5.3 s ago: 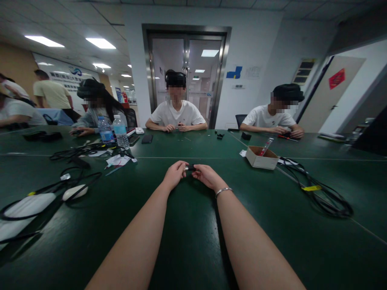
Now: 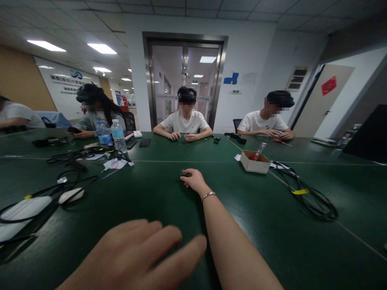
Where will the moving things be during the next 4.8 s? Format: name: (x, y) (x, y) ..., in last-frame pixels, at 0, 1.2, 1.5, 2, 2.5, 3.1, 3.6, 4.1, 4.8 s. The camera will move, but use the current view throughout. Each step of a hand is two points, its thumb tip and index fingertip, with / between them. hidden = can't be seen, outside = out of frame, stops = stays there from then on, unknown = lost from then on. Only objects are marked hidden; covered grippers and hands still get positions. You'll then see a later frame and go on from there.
left hand: (163, 259)/(179, 238) (183, 172)/(183, 169) (183, 170)/(183, 168) (181, 166)/(180, 171) (181, 165)/(181, 174) (181, 164)/(180, 175) (181, 165)/(180, 176) (178, 165)/(179, 177) (177, 164)/(179, 177)
right hand: (181, 179)/(181, 175) (189, 171)/(188, 167) (189, 169)/(189, 166) (187, 171)/(188, 167) (187, 171)/(188, 167) (188, 165)/(189, 171) (187, 166)/(189, 171) (185, 174)/(186, 169) (184, 175)/(185, 168)

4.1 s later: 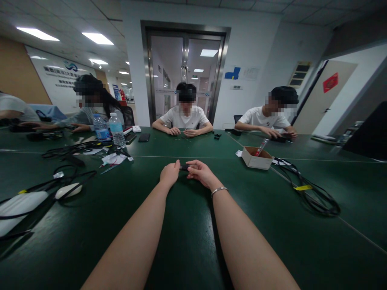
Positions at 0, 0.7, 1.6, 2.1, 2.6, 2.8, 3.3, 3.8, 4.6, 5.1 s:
right hand: (186, 169)/(187, 164) (186, 171)/(187, 164) (189, 164)/(190, 163) (189, 167)/(189, 161) (189, 162)/(190, 163) (189, 162)/(189, 164) (188, 165)/(189, 164) (187, 166)/(188, 164) (187, 167)/(188, 162) (188, 163)/(189, 163)

